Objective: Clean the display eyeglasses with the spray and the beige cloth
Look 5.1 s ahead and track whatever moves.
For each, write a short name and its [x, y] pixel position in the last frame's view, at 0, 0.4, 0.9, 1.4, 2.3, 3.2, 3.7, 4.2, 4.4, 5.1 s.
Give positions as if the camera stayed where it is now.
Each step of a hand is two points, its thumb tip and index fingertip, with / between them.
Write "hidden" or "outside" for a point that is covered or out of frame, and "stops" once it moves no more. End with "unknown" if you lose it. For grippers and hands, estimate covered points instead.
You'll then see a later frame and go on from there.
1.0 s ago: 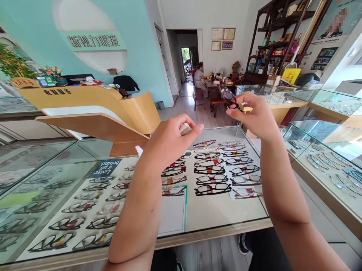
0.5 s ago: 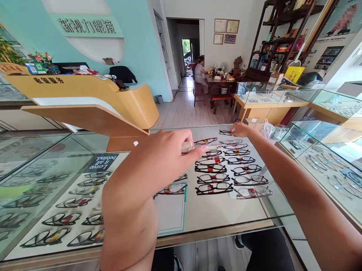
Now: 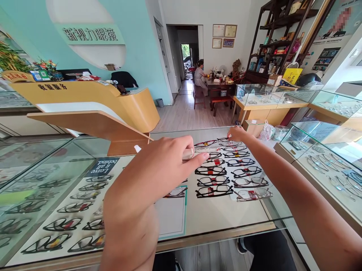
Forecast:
dark-framed eyeglasses: [226, 140] [233, 146] stops
black eyeglasses with red accents: [214, 191] [214, 191] [214, 191] [214, 195] [208, 150] [210, 149] [213, 149] [213, 148] [208, 146] [209, 146]
beige cleaning cloth: [188, 154] [210, 197] [225, 198] [222, 200] hidden [211, 199] [216, 195] [217, 199] [217, 212] hidden
left hand: [202, 154]/[183, 160] [199, 170]/[199, 173] [213, 191]/[211, 187] [216, 195]/[212, 192] [211, 153]/[206, 153] [212, 157]/[208, 151] [217, 162]/[212, 156] [216, 160]/[210, 154] [211, 155]/[206, 150] [213, 156]/[204, 151]
right hand: [228, 139]/[227, 140] [233, 127]/[234, 127] [237, 138]/[241, 142] [234, 143]/[230, 143] [211, 158]/[214, 158] [220, 149]/[219, 150] [219, 149]/[233, 137] [226, 151]/[227, 134] [227, 151]/[222, 138] [214, 155]/[210, 152]

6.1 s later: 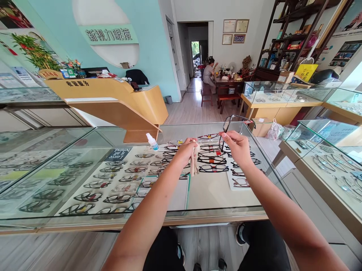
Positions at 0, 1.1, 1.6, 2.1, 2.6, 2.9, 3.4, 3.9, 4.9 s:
black eyeglasses with red accents: [226, 133] [225, 134] [224, 134] [220, 136] [215, 139] [210, 143] [216, 137] [218, 137] [221, 136]
small white spray bottle: [153, 142] [151, 141] [159, 127] [195, 134] [193, 141] [195, 140] [200, 144] [176, 131] [153, 139]
left hand: [198, 145]/[197, 141] [170, 138]/[154, 135] [172, 130]/[158, 115] [200, 136]/[198, 127] [183, 126]/[195, 141] [201, 137]/[200, 141] [208, 143]/[206, 146] [182, 130]/[182, 132] [160, 138]/[146, 133]
right hand: [222, 133]/[221, 140] [222, 135]/[219, 140] [222, 134]/[218, 139] [220, 136]/[215, 140] [215, 141]/[212, 148] [211, 146]/[209, 154] [217, 139]/[211, 143] [221, 136]/[213, 140] [224, 134]/[218, 138]

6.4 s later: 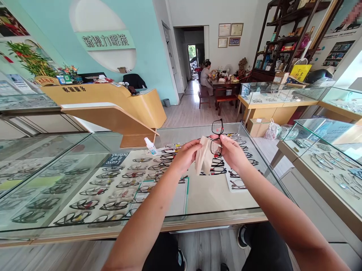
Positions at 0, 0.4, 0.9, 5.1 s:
black eyeglasses with red accents: [217, 137] [214, 140] [213, 140] [195, 130]
beige cleaning cloth: [204, 155] [207, 159] [209, 161] [193, 147]
left hand: [204, 145]/[204, 144] [209, 144]/[213, 147] [214, 152]/[215, 152] [199, 139]/[200, 142]
right hand: [220, 136]/[214, 138] [216, 139]/[210, 142] [215, 141]/[208, 143] unknown

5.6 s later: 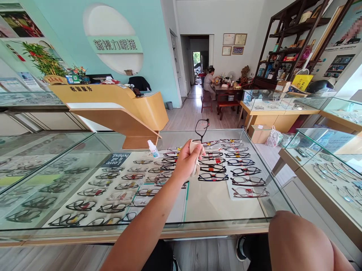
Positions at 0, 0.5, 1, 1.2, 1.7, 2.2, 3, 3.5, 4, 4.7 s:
black eyeglasses with red accents: [201, 138] [201, 141] [212, 146] [211, 147] [209, 152] [205, 156] [207, 156] [206, 157] [208, 156] [204, 161]
beige cleaning cloth: [195, 156] [194, 160] [206, 165] [204, 168] [197, 162] [196, 158] [201, 149] [198, 157] [200, 155] [197, 161]
left hand: [202, 144]/[200, 149] [200, 143]/[199, 153] [216, 156]/[215, 152] [210, 151]/[214, 153] [193, 140]/[200, 146] [197, 142]/[203, 149] [208, 152]/[207, 148] [201, 144]/[201, 153] [205, 152]/[207, 146] [198, 142]/[201, 153]

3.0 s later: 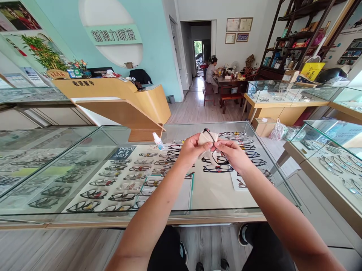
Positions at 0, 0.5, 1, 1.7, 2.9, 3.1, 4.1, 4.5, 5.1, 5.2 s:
black eyeglasses with red accents: [213, 147] [212, 148] [214, 147] [210, 152] [212, 145] [217, 140] [209, 144] [206, 148] [222, 147] [222, 148]
beige cleaning cloth: [207, 140] [204, 148] [206, 146] [203, 152] [200, 150] [198, 152] [206, 149] [195, 140] [201, 147] [201, 147]
left hand: [214, 143]/[212, 139] [207, 135]/[206, 144] [211, 142]/[213, 138] [204, 133]/[206, 144] [191, 125]/[201, 135] [192, 124]/[195, 136] [200, 132]/[209, 129] [185, 126]/[193, 123] [222, 155]/[212, 133] [221, 156]/[213, 135]
right hand: [214, 143]/[212, 151] [211, 147]/[208, 155] [214, 143]/[212, 152] [209, 148]/[206, 156] [216, 144]/[212, 148] [222, 138]/[217, 145] [210, 149]/[211, 152] [208, 153]/[208, 158] [226, 146]/[228, 154] [226, 146]/[228, 156]

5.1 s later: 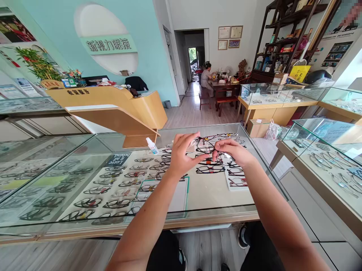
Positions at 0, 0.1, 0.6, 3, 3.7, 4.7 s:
black eyeglasses with red accents: [210, 148] [211, 149] [199, 128] [193, 90] [196, 88] [200, 88]
beige cleaning cloth: [191, 149] [191, 150] [171, 132] [152, 108] [154, 107] [159, 108]
left hand: [210, 156]/[201, 136] [210, 157]/[202, 137] [195, 134]/[175, 115] [190, 106]/[152, 75] [188, 105]/[150, 69] [190, 105]/[160, 75]
right hand: [214, 147]/[216, 155] [214, 147]/[216, 156] [217, 139]/[221, 121] [223, 110]/[232, 66] [222, 106]/[230, 72] [223, 105]/[231, 74]

